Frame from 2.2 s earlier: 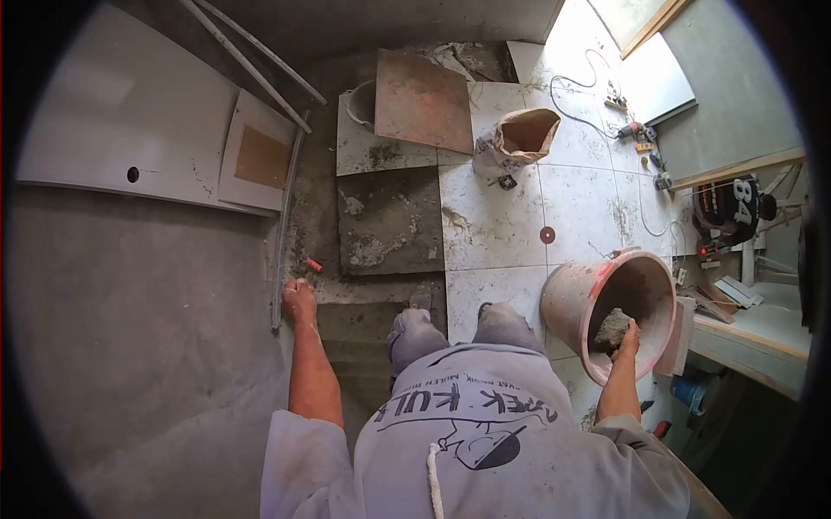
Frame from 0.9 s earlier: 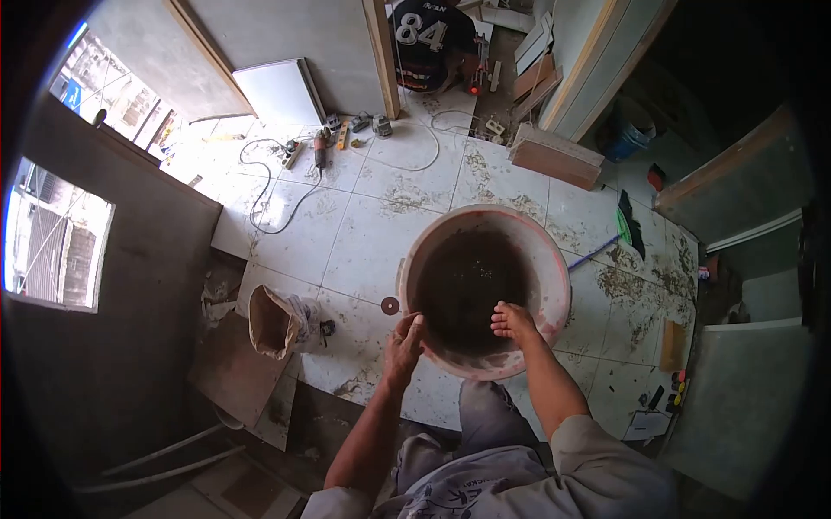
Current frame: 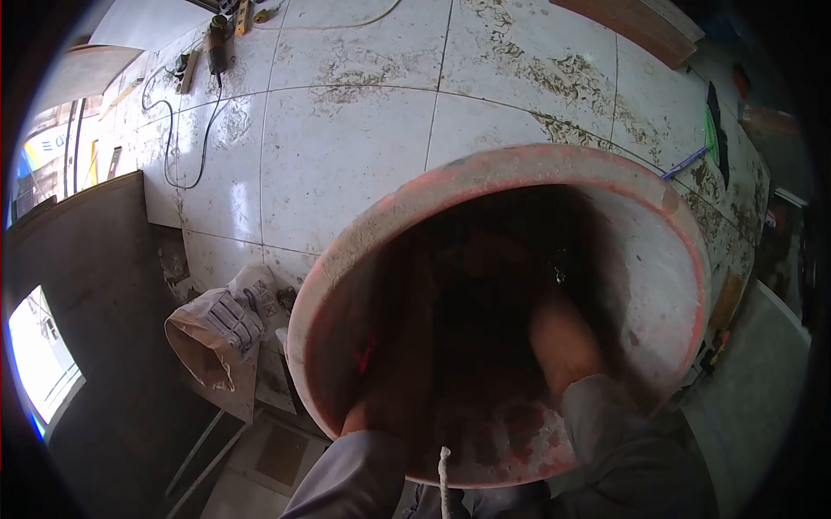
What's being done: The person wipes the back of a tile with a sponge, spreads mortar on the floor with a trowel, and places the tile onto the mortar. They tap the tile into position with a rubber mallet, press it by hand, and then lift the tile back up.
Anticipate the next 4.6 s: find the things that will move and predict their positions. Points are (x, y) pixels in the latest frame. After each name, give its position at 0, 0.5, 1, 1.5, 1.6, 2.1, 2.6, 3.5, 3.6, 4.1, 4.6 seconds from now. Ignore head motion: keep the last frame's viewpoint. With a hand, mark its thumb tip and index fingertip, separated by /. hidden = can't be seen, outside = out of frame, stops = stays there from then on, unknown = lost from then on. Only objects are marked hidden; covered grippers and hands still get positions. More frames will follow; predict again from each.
left hand: (422, 240)/(433, 231) (525, 336)/(496, 285) outside/(417, 505) outside outside/(389, 518) outside outside outside outside outside outside
right hand: (475, 227)/(470, 226) (527, 339)/(522, 317) (539, 408)/(550, 400) (465, 498)/(483, 482) (460, 500)/(479, 483) outside outside outside outside outside outside

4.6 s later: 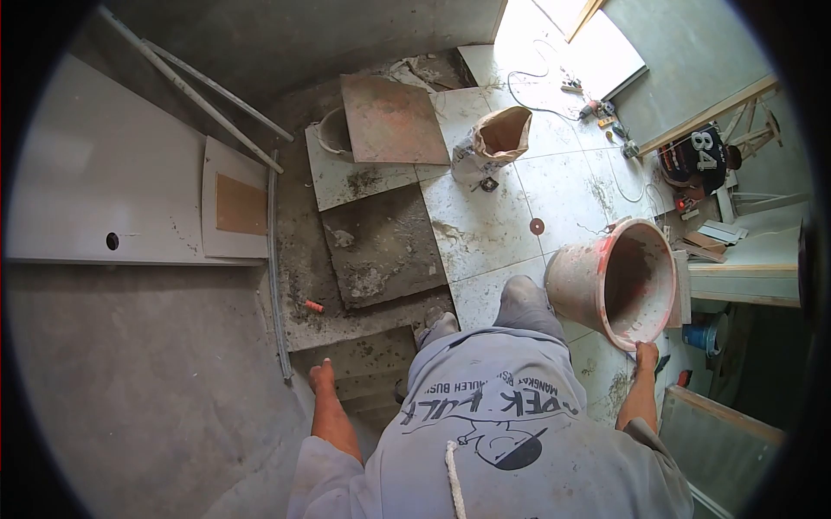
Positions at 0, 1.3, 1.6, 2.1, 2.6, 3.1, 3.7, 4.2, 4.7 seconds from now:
left hand: (328, 360)/(321, 369) (449, 234)/(445, 248) (463, 212)/(456, 225) (482, 150)/(474, 163) (501, 93)/(498, 103) (535, 16)/(530, 22) outside/(557, 2) (583, 2)/(575, 3) (602, 9)/(597, 11)
right hand: (639, 344)/(645, 344) (664, 193)/(662, 195) (673, 218)/(671, 223) (681, 223)/(679, 227) (676, 179)/(674, 185) (660, 138)/(659, 143) (658, 62)/(657, 66) (636, 58)/(634, 62) (643, 66)/(641, 74)

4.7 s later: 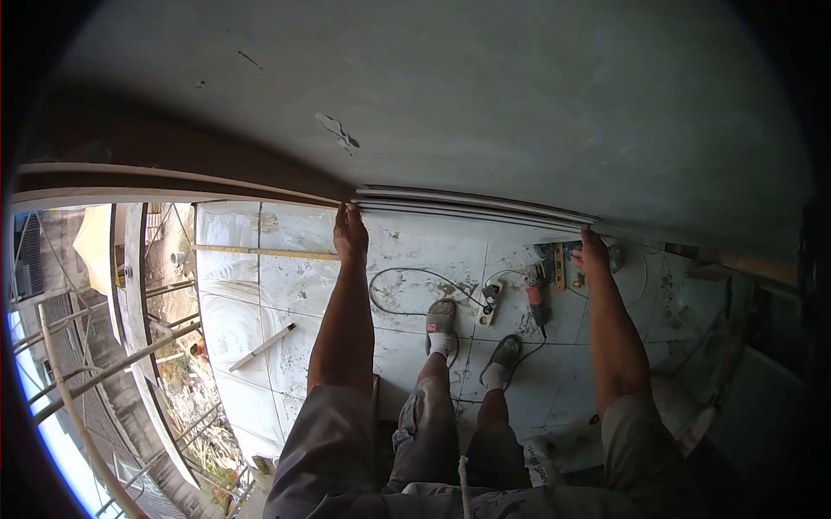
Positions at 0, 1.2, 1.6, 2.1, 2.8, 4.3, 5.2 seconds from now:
large square tile with white face and brown back: (470, 223) (461, 287) (459, 286) (462, 325) (526, 417) (584, 516) (643, 513)
left hand: (351, 202)/(346, 202) (360, 307)/(367, 311) (373, 296)/(361, 311) (344, 343)/(333, 362) (471, 398)/(432, 407) (641, 497)/(644, 485) (677, 502)/(676, 497)
right hand: (581, 227)/(582, 234) (557, 323)/(553, 329) (552, 321)/(549, 333) (572, 363)/(564, 377) (576, 510)/(561, 511) outside outside

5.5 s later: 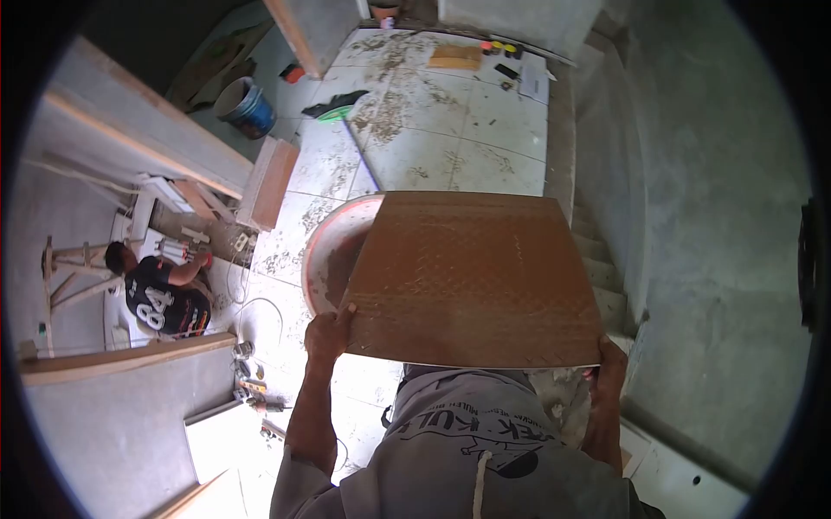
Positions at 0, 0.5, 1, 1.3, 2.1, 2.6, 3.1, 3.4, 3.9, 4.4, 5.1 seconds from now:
large square tile with white face and brown back: (470, 276) (341, 261) (339, 252) (338, 251) (327, 258) (327, 290) (353, 268) (355, 225) (323, 317) (319, 298) (320, 274)
left hand: (351, 306)/(340, 329) (290, 340)/(291, 363) (318, 335)/(320, 351) (322, 334)/(324, 351) (321, 332)/(329, 348) (311, 324)/(318, 337) (369, 321)/(371, 323) (426, 339)/(429, 338) (313, 328)/(317, 340) stops
right hand: (607, 336)/(594, 348) (463, 239)/(465, 254) (444, 239)/(455, 247) (443, 238)/(457, 243) (389, 292)/(375, 272) (414, 312)/(416, 304) (326, 341)/(323, 333) (324, 348)/(322, 340) (363, 305)/(359, 296) (390, 304)/(383, 294) (405, 326)/(386, 314)

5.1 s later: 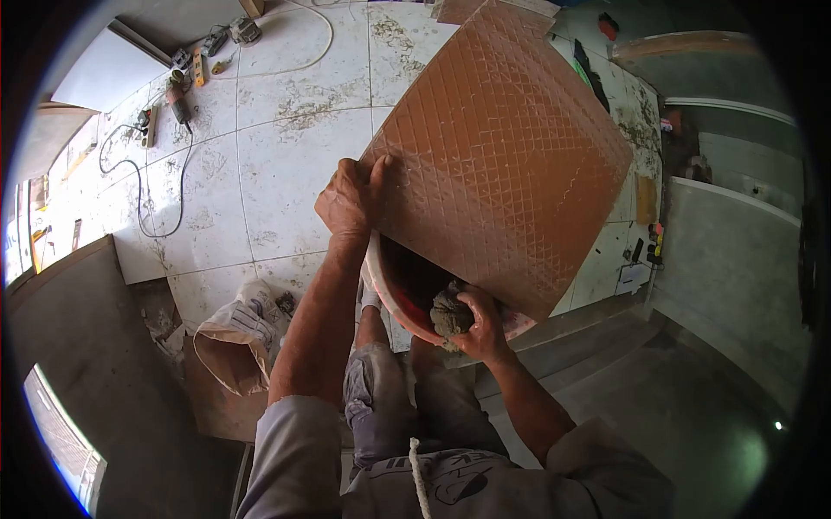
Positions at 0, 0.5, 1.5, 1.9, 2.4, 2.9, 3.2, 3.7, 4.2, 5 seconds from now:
large square tile with white face and brown back: (497, 162) (506, 153) (505, 146) (516, 146) (515, 155) (520, 157) (519, 155) (514, 161) (514, 160) (516, 148)
worn gray-green sponge: (451, 314) (483, 224) (455, 67) (419, 119) (580, 115) (570, 234) (496, 185) (575, 174) (514, 267) (513, 205)
left hand: (387, 162)/(356, 180) (385, 163)/(356, 178) (365, 157)/(359, 175) (365, 158)/(358, 177) (376, 158)/(359, 178) (378, 155)/(358, 177) (376, 157)/(359, 177) (377, 155)/(358, 175) (374, 155)/(357, 175) (370, 156)/(357, 177)
right hand: (453, 328)/(462, 294) (487, 241)/(497, 205) (456, 62)/(460, 38) (419, 142)/(419, 114) (584, 101)/(594, 86) (573, 234)/(586, 213) (489, 205)/(499, 176) (578, 166)/(587, 144) (509, 281)/(521, 254) (510, 217)/(521, 189)

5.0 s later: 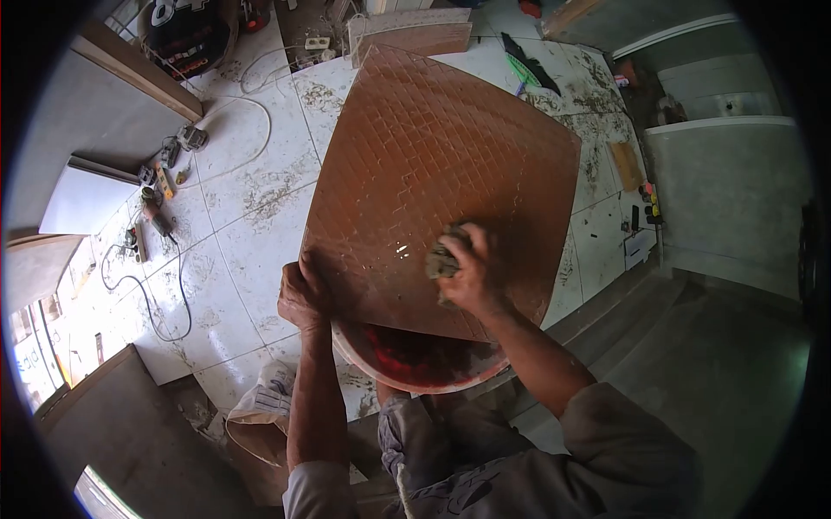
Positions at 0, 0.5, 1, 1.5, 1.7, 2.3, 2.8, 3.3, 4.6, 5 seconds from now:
large square tile with white face and brown back: (439, 195) (436, 203) (442, 201) (443, 207) (442, 209) (446, 202) (444, 200) (443, 233) (447, 277) (447, 277)
worn gray-green sponge: (444, 258) (467, 155) (430, 274) (451, 350) (442, 351) hidden hidden hidden hidden hidden
left hand: (304, 256)/(303, 273) (305, 255)/(304, 272) (302, 254)/(305, 269) (311, 253)/(305, 271) (310, 251)/(305, 268) (308, 253)/(303, 272) (305, 256)/(305, 273) (335, 345)/(332, 355) (390, 455)/(382, 451) (385, 456)/(398, 457)
right hand: (447, 269)/(446, 241) (466, 135)/(469, 112) (428, 286)/(435, 258) (447, 382)/(442, 364) (443, 389)/(436, 370) (445, 375)/(446, 359) (534, 307)/(557, 305) (539, 318)/(550, 322) (525, 287)/(528, 266) (565, 324)/(582, 305)

